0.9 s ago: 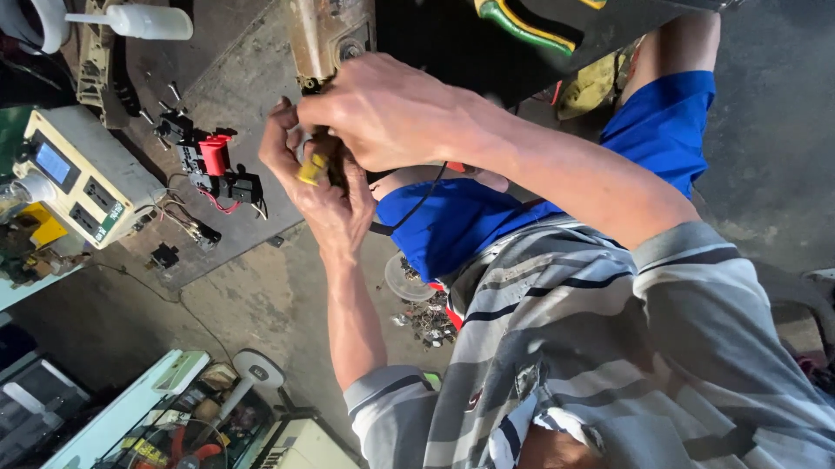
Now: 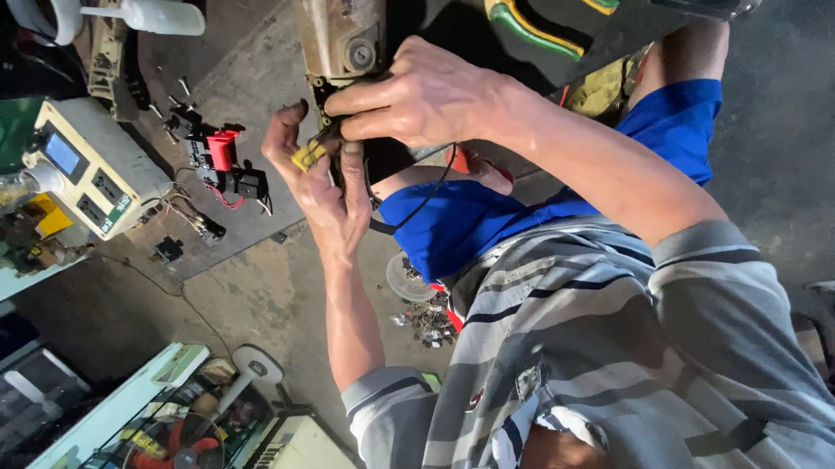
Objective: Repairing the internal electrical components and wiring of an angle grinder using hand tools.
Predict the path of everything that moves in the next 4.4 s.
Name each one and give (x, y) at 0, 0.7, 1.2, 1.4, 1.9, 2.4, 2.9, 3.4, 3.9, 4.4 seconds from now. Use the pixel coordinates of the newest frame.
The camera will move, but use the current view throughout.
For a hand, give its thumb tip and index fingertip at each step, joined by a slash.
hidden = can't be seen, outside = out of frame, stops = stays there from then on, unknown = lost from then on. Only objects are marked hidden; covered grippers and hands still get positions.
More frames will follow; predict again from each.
yellow capacitor with wires: (309, 155) (308, 145) (308, 147) (308, 147) (311, 144) (306, 135) (303, 135) (302, 132) (300, 125) (298, 142)
left hand: (347, 144)/(349, 137) (354, 154)/(348, 147) (352, 150)/(346, 147) (350, 151)/(346, 146) (346, 134)/(344, 142) (342, 136)/(346, 142) (351, 137)/(333, 142) (345, 139)/(350, 145) (340, 145)/(348, 146) (352, 199)/(321, 188)
right hand: (374, 104)/(358, 128) (363, 103)/(361, 121) (360, 102)/(363, 122) (369, 99)/(360, 123) (354, 107)/(355, 118) (351, 105)/(374, 116) (374, 100)/(357, 117) (380, 103)/(362, 117) (375, 103)/(347, 117) (375, 137)/(341, 114)

